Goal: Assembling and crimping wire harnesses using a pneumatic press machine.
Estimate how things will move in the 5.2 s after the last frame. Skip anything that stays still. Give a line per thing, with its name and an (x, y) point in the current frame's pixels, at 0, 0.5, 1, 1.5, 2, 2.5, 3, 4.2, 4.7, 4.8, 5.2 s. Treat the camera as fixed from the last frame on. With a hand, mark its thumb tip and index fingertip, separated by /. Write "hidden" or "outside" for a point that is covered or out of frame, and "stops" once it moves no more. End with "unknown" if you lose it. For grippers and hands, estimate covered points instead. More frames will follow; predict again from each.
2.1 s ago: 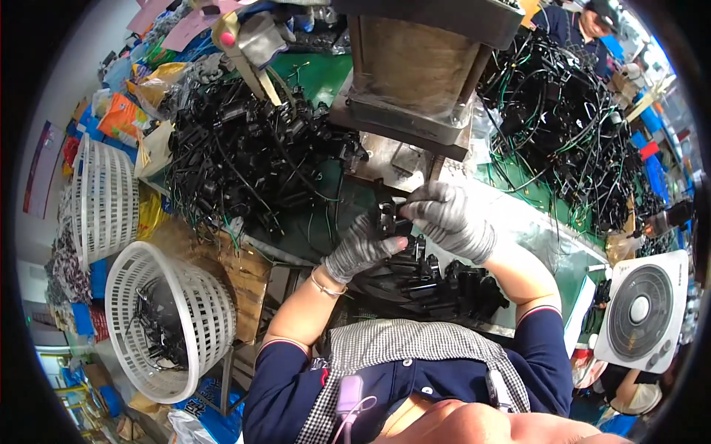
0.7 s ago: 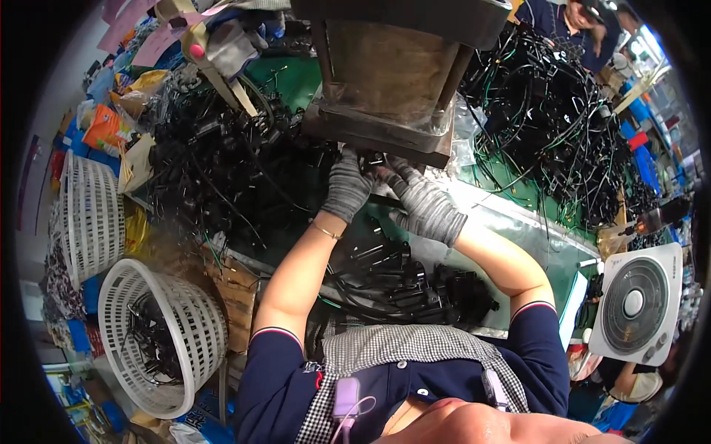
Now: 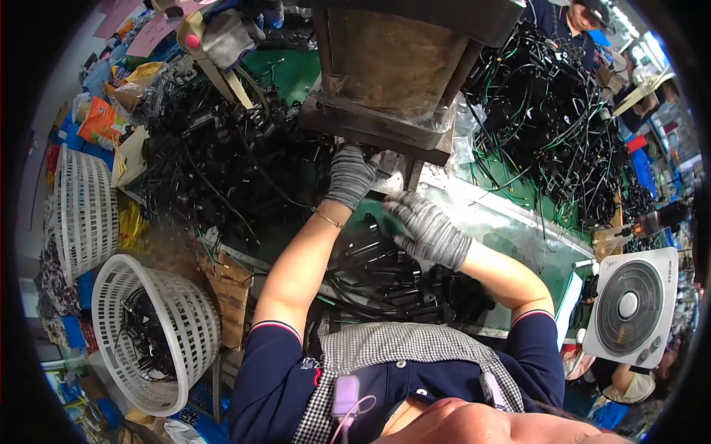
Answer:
black ignition coil with cable: (364, 152) (365, 151) (376, 173) (373, 196) (343, 250) hidden hidden hidden hidden hidden hidden
black ignition coil with cable: hidden hidden hidden hidden (272, 195) (355, 199) (382, 195) (367, 153) (365, 154) (366, 151) (423, 229)
left hand: (377, 157)/(358, 140) (381, 157)/(361, 139) (372, 184)/(362, 158) (368, 205)/(363, 177) (282, 214)/(286, 191) (358, 212)/(361, 180) (389, 207)/(380, 176) (378, 158)/(360, 144) (374, 156)/(355, 135) (373, 158)/(356, 140) (438, 259)/(432, 216)
right hand: (399, 239)/(385, 203) (381, 293)/(358, 262) (430, 192)/(431, 186) (425, 191)/(429, 185) (434, 197)/(436, 192) (423, 209)/(419, 203) (408, 204)/(403, 196) (407, 213)/(390, 177) (421, 220)/(406, 188) (433, 224)/(423, 192) (422, 266)/(411, 226)

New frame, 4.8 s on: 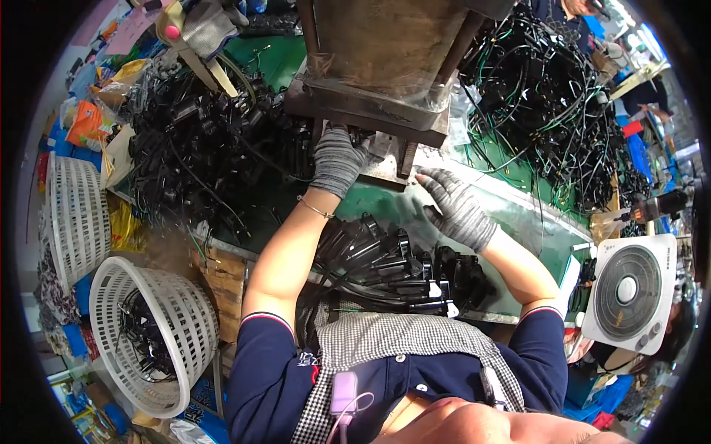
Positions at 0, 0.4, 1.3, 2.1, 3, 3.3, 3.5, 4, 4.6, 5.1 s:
black ignition coil with cable: (358, 135) (419, 214) (415, 199) (414, 199) hidden hidden hidden hidden hidden hidden
bundle of black ignition coils with cables: (402, 268) (402, 268) (401, 255) (413, 244) (411, 241) (430, 254) (485, 219) outside hidden hidden
left hand: (366, 143)/(347, 125) (437, 246)/(430, 202) (333, 270)/(317, 253) (383, 270)/(376, 258) (386, 329)/(398, 308) (354, 322)/(366, 308) (322, 285)/(325, 270) (321, 250)/(321, 244) (311, 259)/(312, 252) (311, 259)/(312, 254)
right hand: (430, 209)/(418, 176) (420, 254)/(408, 212) (464, 335)/(451, 325) (409, 321)/(398, 305) (403, 279)/(397, 279) (455, 263)/(458, 269) (540, 200)/(539, 214) outside (417, 65)/(417, 63) (399, 86)/(380, 62)

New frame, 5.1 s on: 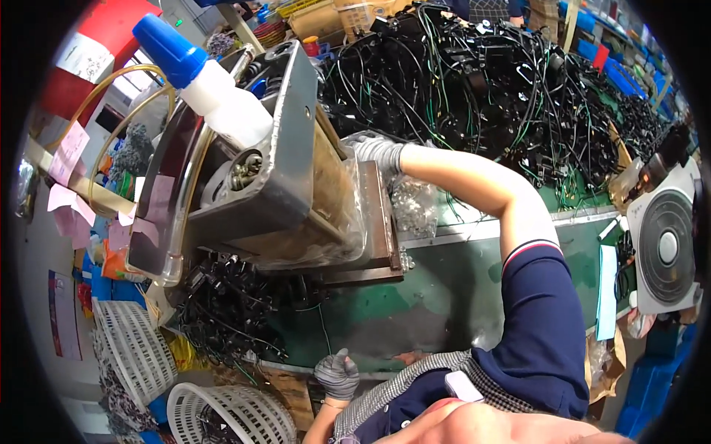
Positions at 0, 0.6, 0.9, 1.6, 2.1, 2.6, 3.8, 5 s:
left hand: (347, 355)/(347, 351) (347, 353)/(344, 348) (346, 354)/(342, 347) (367, 355)/(360, 346) (359, 358)/(351, 350) (353, 350)/(348, 343) (352, 350)/(347, 343) (348, 347)/(343, 338)
right hand: (368, 169)/(340, 154) (383, 175)/(377, 171) (374, 156)/(372, 167) (490, 201)/(483, 200) (484, 198)/(478, 199) (430, 217)/(430, 220) (406, 313)/(396, 301) (395, 283)/(393, 278)

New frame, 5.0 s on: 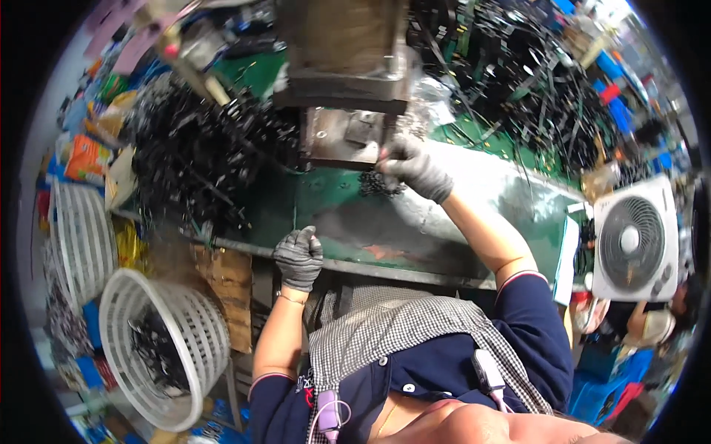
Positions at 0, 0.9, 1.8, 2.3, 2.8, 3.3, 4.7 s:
black ignition coil with cable: hidden hidden hidden (278, 170) (356, 233) (345, 220) (344, 222)
left hand: (314, 237)/(311, 226) (382, 186)/(375, 178) (287, 178)/(288, 160) (296, 195)/(296, 175) (356, 250)/(358, 236) (353, 226)/(347, 208) (349, 230)/(334, 209)
right hand: (385, 165)/(383, 162) (552, 254)/(559, 241) (401, 137)/(397, 127) (402, 176)/(398, 161) (350, 185)/(343, 179) (400, 193)/(399, 188) (428, 183)/(429, 176)

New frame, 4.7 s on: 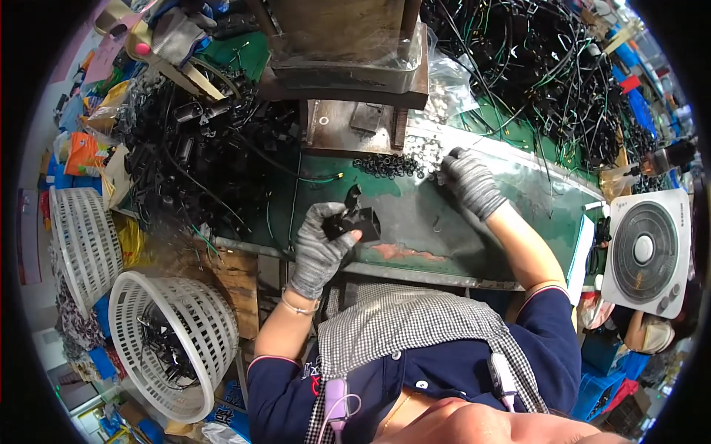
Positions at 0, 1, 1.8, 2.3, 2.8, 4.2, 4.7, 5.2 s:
black ignition coil with cable: (352, 222) (354, 147) (345, 117) (345, 118) (390, 164) (459, 246) stops
black ignition coil with cable: hidden hidden hidden hidden hidden (319, 164) (396, 197) (376, 175)
left hand: (358, 230)/(341, 207) (367, 159)/(355, 143) (355, 115)/(341, 110) (358, 117)/(339, 111) (407, 177)/(396, 154) (325, 176)/(324, 140) (397, 208)/(391, 180) (391, 188)/(374, 159)
right hand: (444, 173)/(446, 166) (394, 164)/(368, 148) (405, 165)/(383, 133) (424, 173)/(405, 144) (475, 165)/(467, 151) (424, 178)/(423, 171) (419, 193)/(410, 184) (410, 189)/(387, 182)

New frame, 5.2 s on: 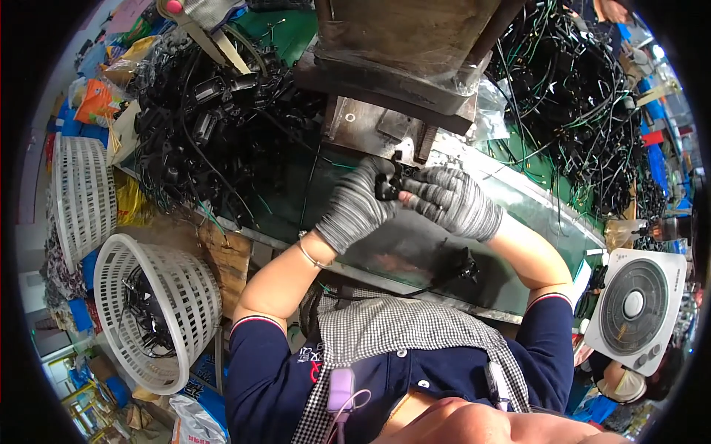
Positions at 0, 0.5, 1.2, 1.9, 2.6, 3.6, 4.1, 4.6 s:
black ignition coil with cable: (392, 184) (377, 117) (374, 113) (359, 118) (446, 263) stops
black ignition coil with cable: hidden hidden hidden hidden hidden (339, 233) (379, 216) (391, 198)
left hand: (406, 201)/(395, 168) (388, 115)/(371, 107) (390, 115)/(370, 104) (372, 124)/(354, 113) (265, 206)/(247, 192) (350, 244)/(343, 224) (380, 221)/(379, 192) (394, 206)/(389, 176)
right hand: (425, 207)/(404, 196) (419, 175)/(401, 134) (450, 187)/(448, 143) (461, 198)/(457, 186) (461, 201)/(459, 193) (431, 186)/(428, 176) (432, 192)/(425, 185) (428, 204)/(406, 191)

